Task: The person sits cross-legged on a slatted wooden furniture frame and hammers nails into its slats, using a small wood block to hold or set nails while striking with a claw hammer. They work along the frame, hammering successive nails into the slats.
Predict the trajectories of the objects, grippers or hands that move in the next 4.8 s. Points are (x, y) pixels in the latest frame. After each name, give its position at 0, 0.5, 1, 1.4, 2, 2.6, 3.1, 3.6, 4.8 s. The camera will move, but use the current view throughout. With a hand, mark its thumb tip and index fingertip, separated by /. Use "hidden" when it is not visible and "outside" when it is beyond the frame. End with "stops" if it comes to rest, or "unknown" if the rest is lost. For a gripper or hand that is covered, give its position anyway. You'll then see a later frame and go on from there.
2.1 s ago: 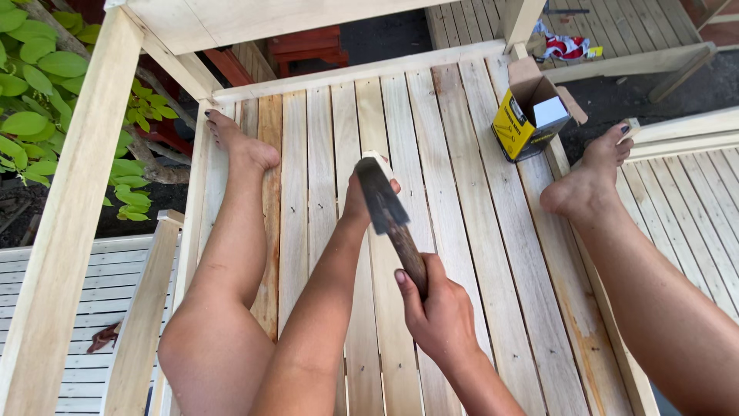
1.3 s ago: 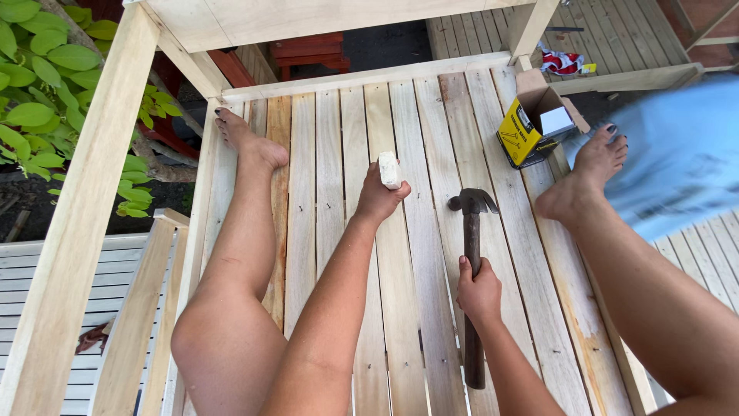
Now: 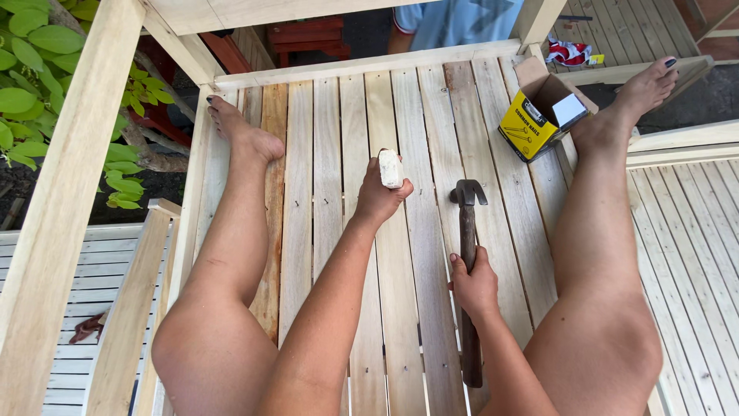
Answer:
claw hammer: (468, 250) (466, 252) (443, 230) (463, 195) (430, 235) (442, 211) (475, 241) (470, 242) (324, 303)
small pale wood block: (390, 170) (389, 172) (386, 172) (389, 173) (390, 173) (395, 174) (393, 163) (418, 296) (343, 208)
left hand: (407, 182)/(396, 160) (407, 184)/(394, 163) (401, 186)/(392, 161) (401, 189)/(386, 164) (403, 187)/(384, 160) (407, 190)/(388, 163) (402, 181)/(394, 157) (422, 283)/(428, 270) (358, 201)/(349, 177)
right hand: (453, 255)/(463, 258) (452, 256)/(460, 267) (432, 250)/(442, 257) (445, 232)/(452, 241) (420, 236)/(430, 248) (430, 224)/(444, 235) (465, 241)/(463, 256) (460, 242)/(461, 258) (350, 335)/(359, 301)

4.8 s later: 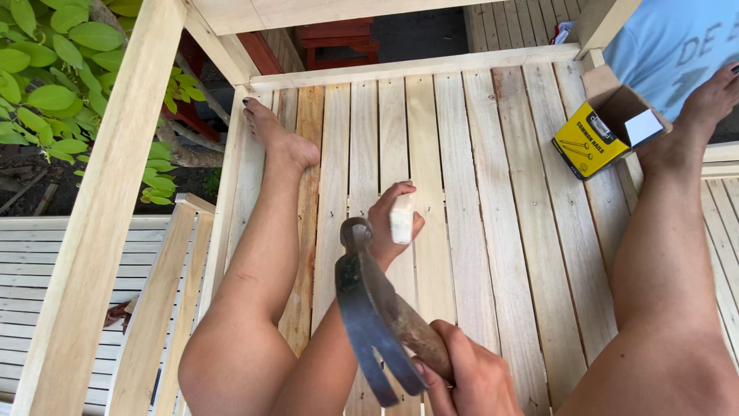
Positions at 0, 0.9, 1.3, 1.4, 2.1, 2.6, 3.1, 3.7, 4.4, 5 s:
claw hammer: (398, 321) (490, 292) (484, 263) (456, 236) (492, 207) (469, 221) (457, 257) (483, 266) (478, 270) (352, 364)
small pale wood block: (402, 220) (400, 217) (405, 216) (405, 213) (408, 209) (405, 209) (406, 208) (419, 287) (320, 258) (351, 262)
left hand: (417, 213)/(410, 189) (415, 216)/(409, 190) (419, 221)/(410, 181) (419, 220)/(409, 179) (418, 216)/(408, 177) (418, 215)/(407, 175) (417, 218)/(408, 178) (419, 265)/(426, 252) (342, 255)/(336, 236) (370, 265)/(356, 259)
right hand: (427, 356)/(435, 322) (474, 329)/(476, 325) (464, 283)/(467, 284) (442, 233)/(452, 250) (479, 237)/(482, 250) (453, 242)/(461, 253) (452, 255)/(460, 264) (474, 266)/(478, 281) (468, 268)/(471, 287) (380, 415)/(388, 373)

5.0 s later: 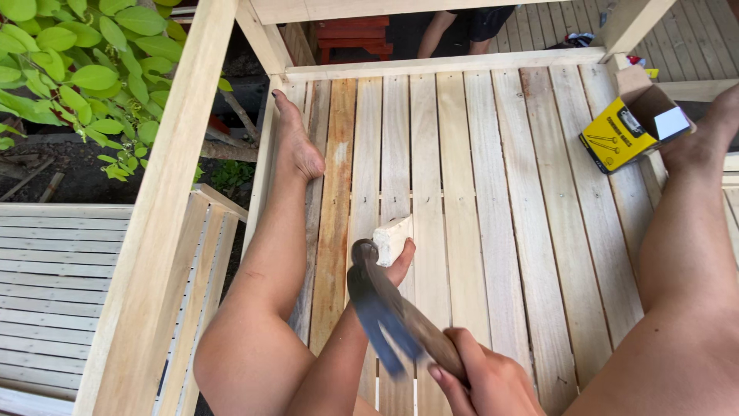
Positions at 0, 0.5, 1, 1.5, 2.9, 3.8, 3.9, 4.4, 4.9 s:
claw hammer: (410, 324) (449, 316) (500, 227) (504, 220) (465, 243) (453, 274) (432, 305) (406, 312) (498, 180)
small pale wood block: (393, 239) (407, 230) (415, 245) (416, 244) (441, 290) (366, 244) (365, 246) (378, 243) (374, 249)
left hand: (412, 241)/(396, 238) (423, 248)/(408, 234) (424, 243)/(420, 226) (425, 247)/(422, 232) (458, 285)/(449, 251) (382, 252)/(381, 250) (383, 255)/(381, 250) (386, 262)/(373, 240) (385, 255)/(378, 231)
right hand: (440, 368)/(444, 333) (463, 350)/(468, 323) (485, 256)/(483, 258) (488, 247)/(489, 252) (457, 241)/(467, 252) (447, 290)/(455, 297) (452, 336)/(441, 312) (427, 356)/(434, 342) (486, 243)/(476, 235)

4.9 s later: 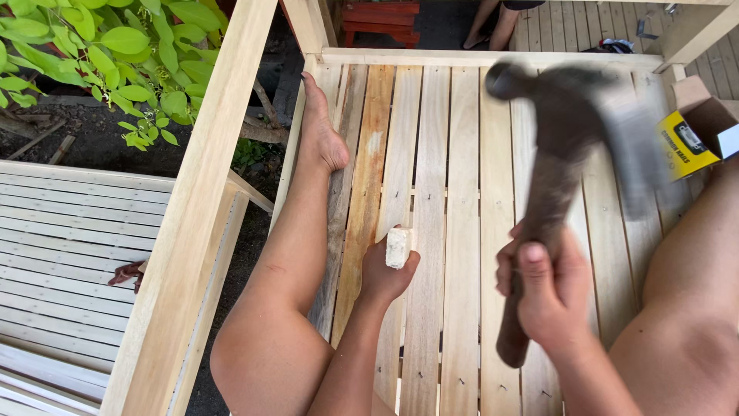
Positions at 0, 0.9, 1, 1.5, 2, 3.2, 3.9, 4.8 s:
claw hammer: (552, 191) (484, 194) (493, 189) (466, 246) (470, 248) (388, 302) (488, 185) (429, 243)
small pale wood block: (398, 246) (400, 233) (401, 234) (401, 229) (432, 313) (361, 228) (359, 231) (365, 226)
left hand: (410, 254)/(404, 228) (414, 246)/(408, 244) (414, 247)/(408, 241) (413, 239)/(406, 235) (436, 285)/(433, 262) (374, 230)/(366, 225) (368, 240)/(365, 237) (373, 237)/(370, 231)
right hand: (532, 254)/(518, 245) (478, 205)/(480, 223) (478, 217)/(475, 213) (460, 236)/(468, 253) (468, 244)/(462, 262) (399, 335)/(408, 315) (484, 229)/(473, 231) (421, 230)/(427, 245)

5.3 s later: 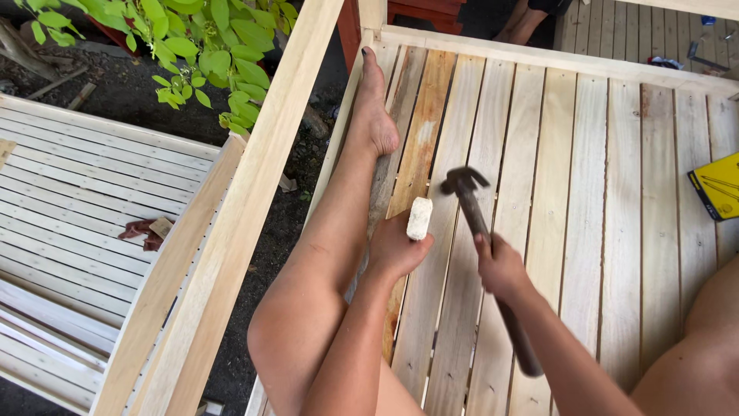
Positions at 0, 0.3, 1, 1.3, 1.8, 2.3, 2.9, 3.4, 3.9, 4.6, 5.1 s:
claw hammer: (483, 240) (487, 224) (471, 228) (470, 224) (475, 226) (477, 229) (480, 232) (466, 259) (414, 349) (427, 334) (525, 261)
small pale wood block: (419, 218) (425, 218) (467, 205) (420, 195) (421, 180) (349, 222) (353, 237) (371, 241) (375, 219) (404, 240) (399, 252)
left hand: (427, 235)/(423, 229) (430, 232)/(428, 224) (457, 221)/(439, 212) (432, 219)/(423, 198) (429, 205)/(425, 189) (373, 234)/(375, 196) (368, 236)/(368, 205) (383, 244)/(378, 213) (392, 232)/(385, 224) (407, 259)/(392, 217) (411, 248)/(396, 216)
right hand: (481, 225)/(482, 243) (484, 223)/(482, 241) (466, 226)/(475, 234) (467, 225)/(475, 237) (470, 225)/(475, 237) (472, 224)/(477, 235) (473, 226)/(478, 244) (467, 282)/(455, 285) (548, 94)/(586, 94) (547, 31)/(615, 11) (578, 122)/(564, 125)

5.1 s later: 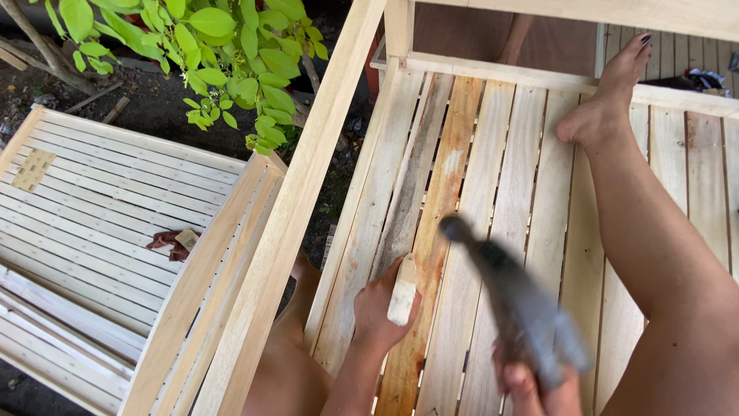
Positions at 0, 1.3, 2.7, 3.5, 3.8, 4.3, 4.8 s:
claw hammer: (520, 318) (508, 235) (471, 270) (402, 297) (467, 268) (463, 259) (502, 194)
small pale wood block: (403, 292) (397, 247) (341, 258) (363, 223) (361, 221) (366, 221) (366, 217)
left hand: (415, 290)/(402, 256) (413, 264)/(401, 264) (363, 257)/(354, 231) (375, 243)/(363, 234) (379, 238)/(369, 238) stops
right hand: (569, 193)/(562, 186) (489, 248)/(486, 260) (462, 267)/(462, 288) (422, 333)/(434, 335) (465, 282)/(465, 291) (448, 269)/(455, 283) (491, 250)/(479, 251)

